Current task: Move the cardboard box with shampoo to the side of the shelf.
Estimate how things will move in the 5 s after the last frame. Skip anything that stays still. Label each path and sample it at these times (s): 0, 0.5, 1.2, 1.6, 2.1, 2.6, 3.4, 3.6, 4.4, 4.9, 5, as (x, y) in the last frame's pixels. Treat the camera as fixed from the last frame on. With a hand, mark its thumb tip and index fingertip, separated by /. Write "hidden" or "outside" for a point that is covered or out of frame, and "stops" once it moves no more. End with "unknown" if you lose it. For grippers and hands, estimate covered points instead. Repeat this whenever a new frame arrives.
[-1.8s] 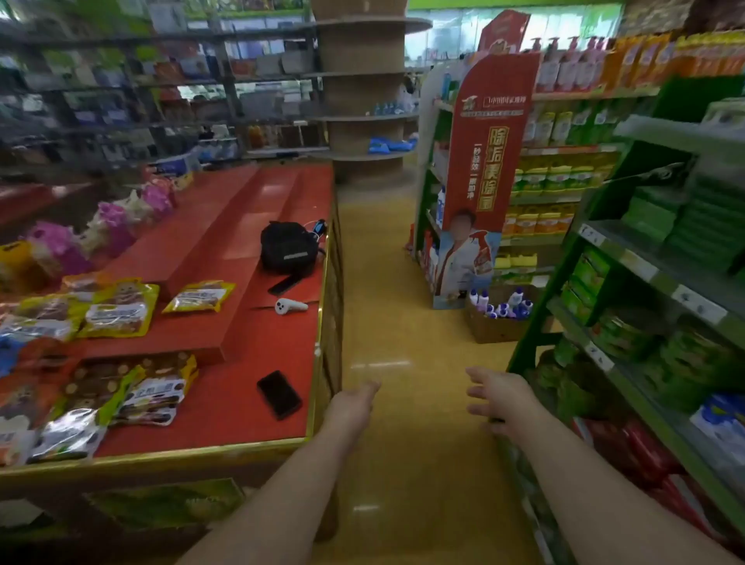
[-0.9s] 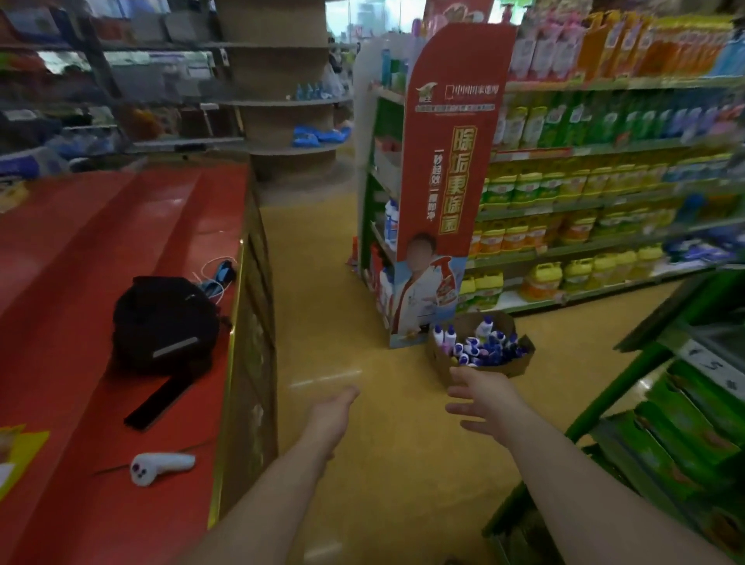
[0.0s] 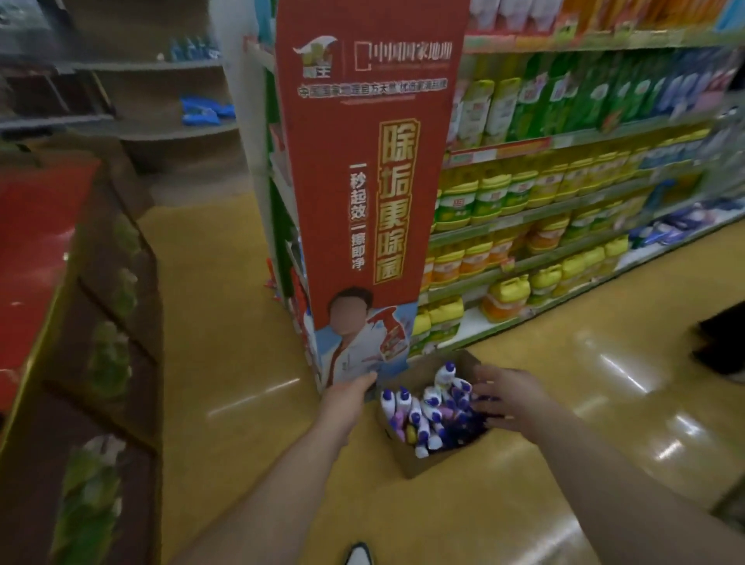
open cardboard box of shampoo: (435, 414) (435, 414) (435, 414) (435, 414) (440, 414) (438, 419) (449, 409) (469, 390) (611, 264) (657, 233) (667, 227)
large white and pink shampoo pump bottle: hidden hidden hidden hidden (392, 393) (392, 393) (403, 384) (424, 365) (570, 240) (633, 214) (645, 209)
large white and pink shampoo pump bottle: hidden hidden hidden hidden (409, 391) (409, 391) (421, 385) (442, 367) (584, 244) (643, 217) (654, 212)
white and green shampoo pump bottle: hidden hidden hidden (439, 382) (439, 382) (439, 382) (456, 373) (479, 356) (616, 232) (667, 206) (676, 201)
left hand: (373, 367)/(362, 377) (466, 285)/(460, 296) (480, 308)/(474, 310) (461, 344)/(450, 349) (432, 366)/(423, 361) (423, 369)/(413, 370) (435, 362)/(430, 359) (455, 343)/(451, 340) (588, 217)/(580, 218) (638, 193)/(634, 191) (647, 189)/(644, 186)
right hand: (474, 365)/(473, 375) (529, 301)/(525, 308) (509, 328)/(504, 335) (481, 374)/(475, 381) (467, 418)/(466, 433) (469, 431)/(468, 439) (483, 419)/(481, 422) (512, 399)/(510, 403) (680, 258)/(681, 262) (728, 225)/(729, 227) (737, 217)/(738, 219)

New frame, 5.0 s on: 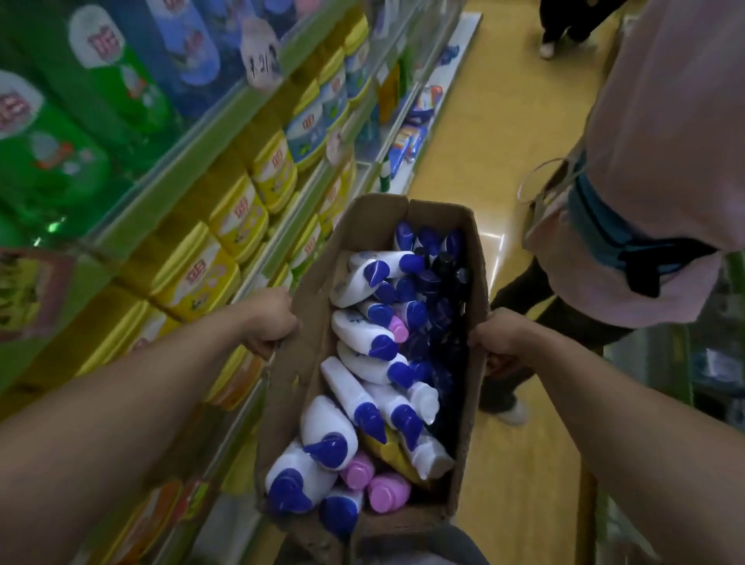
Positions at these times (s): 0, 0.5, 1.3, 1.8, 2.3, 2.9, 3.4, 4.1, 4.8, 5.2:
open cardboard box of shampoo: (378, 367) (417, 226) (474, 108) (490, 67) (512, 33) (505, 40) (487, 85) (478, 110) (479, 93) (479, 96)
large white and pink shampoo pump bottle: (297, 475) (351, 245) (440, 87) (456, 30) outside (487, 6) (472, 60) (458, 86) (459, 80) (459, 94)
large white and pink shampoo pump bottle: (327, 431) (372, 238) (450, 96) (464, 43) (497, 13) (490, 24) (472, 79) (459, 102) stops
white and green shampoo pump bottle: (361, 332) (397, 181) (464, 62) (485, 18) outside (499, 6) (480, 65) (466, 87) stops
left hand: (296, 324)/(283, 334) (358, 165)/(351, 172) (432, 54)/(428, 58) (460, 7)/(456, 13) outside outside/(480, 3) (470, 51)/(464, 58) (456, 75)/(454, 81) (467, 80)/(463, 84) (473, 96)/(467, 100)
right hand: (474, 340)/(476, 347) (488, 185)/(491, 190) (534, 53)/(537, 54) (543, 13)/(546, 15) outside outside/(542, 0) (511, 62)/(514, 66) (499, 87)/(503, 88) (466, 76)/(461, 78) (459, 93)/(452, 98)

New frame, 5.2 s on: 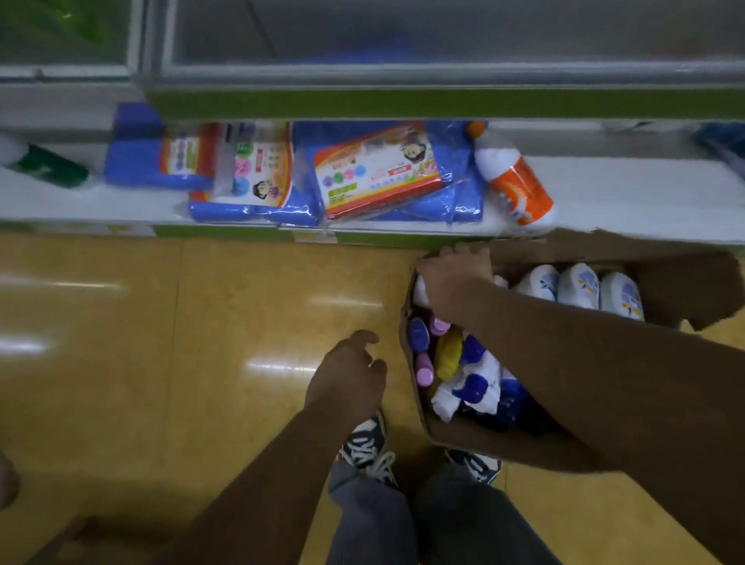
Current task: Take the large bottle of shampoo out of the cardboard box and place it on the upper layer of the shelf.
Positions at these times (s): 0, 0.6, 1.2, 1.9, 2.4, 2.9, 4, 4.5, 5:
large white and pink shampoo pump bottle: (424, 291) (441, 277) hidden hidden hidden hidden hidden hidden hidden
left hand: (378, 356)/(380, 333) (361, 364)/(372, 330) unknown
right hand: (434, 291)/(427, 266) (478, 274)/(459, 246) unknown

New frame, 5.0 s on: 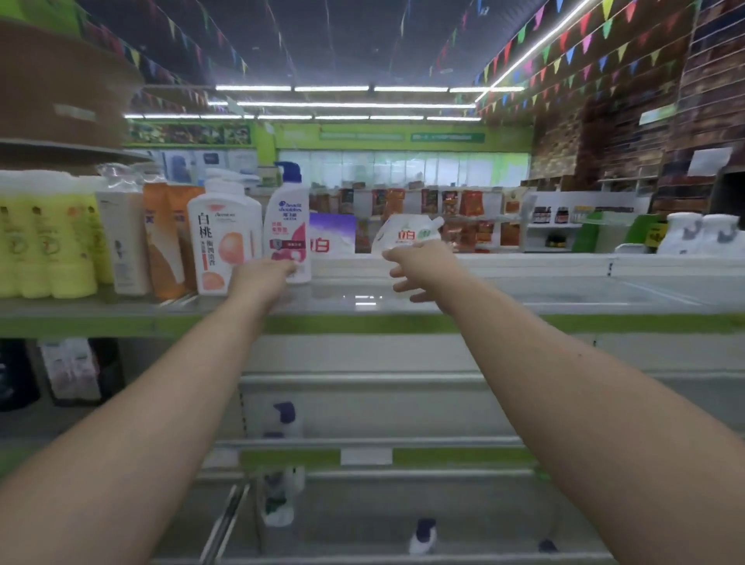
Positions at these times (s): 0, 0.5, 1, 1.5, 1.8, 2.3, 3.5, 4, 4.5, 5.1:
large white and pink shampoo pump bottle: hidden hidden outside outside outside outside outside (411, 460) (362, 257) (307, 223)
left hand: (303, 263)/(293, 268) (324, 461)/(326, 461) outside outside outside outside outside (429, 535)/(395, 469) (370, 305)/(349, 272) (312, 246)/(294, 231)
right hand: (385, 252)/(393, 259) (391, 434)/(394, 444) outside outside outside outside outside (421, 325)/(404, 311) (349, 252)/(364, 249) (290, 219)/(309, 219)

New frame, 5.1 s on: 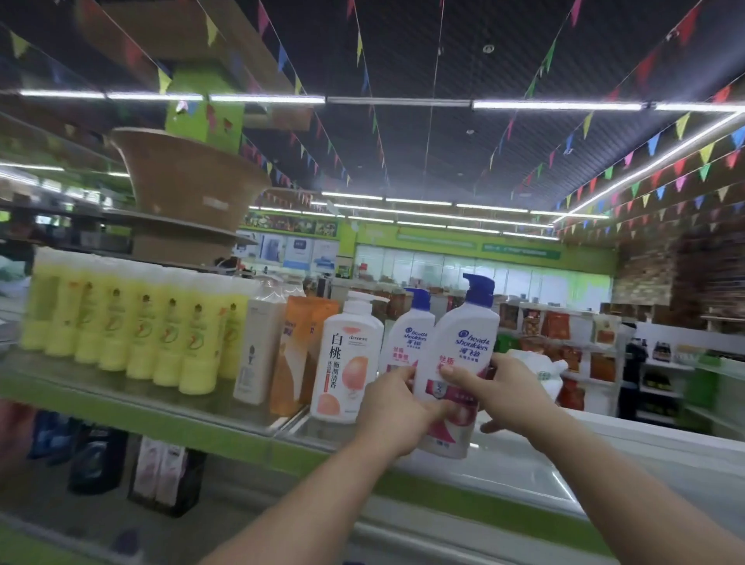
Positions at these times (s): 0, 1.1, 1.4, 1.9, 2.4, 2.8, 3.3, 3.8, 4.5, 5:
large white and pink shampoo pump bottle: (456, 375) (406, 365) (405, 361) (405, 360) (404, 364) stops
left hand: (462, 405)/(442, 382) (403, 404)/(391, 380) (404, 403)/(391, 382) (402, 401)/(390, 380) (424, 413)/(406, 402) (506, 525)/(496, 527) outside outside unknown
right hand: (440, 368)/(455, 368) (394, 363)/(423, 365) (393, 363)/(419, 366) (399, 374)/(414, 377) (449, 407)/(455, 421) (562, 481)/(559, 489) outside outside unknown

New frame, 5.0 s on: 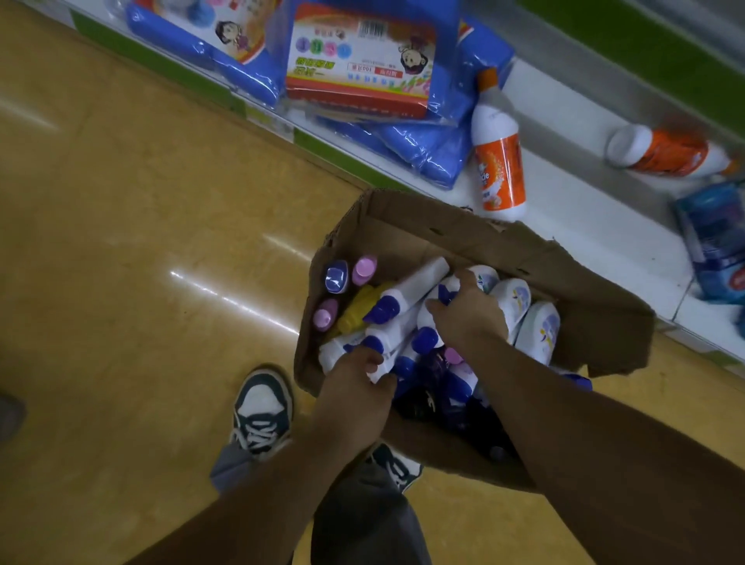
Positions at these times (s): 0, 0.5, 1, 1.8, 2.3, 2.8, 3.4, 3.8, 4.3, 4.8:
white and green shampoo pump bottle: (475, 281) (479, 287) (485, 301) hidden hidden hidden hidden hidden hidden hidden
left hand: (389, 373)/(383, 355) (388, 371)/(383, 355) (423, 376)/(412, 346) unknown
right hand: (433, 297)/(460, 273) (465, 313)/(460, 313) (497, 308)/(498, 297) unknown

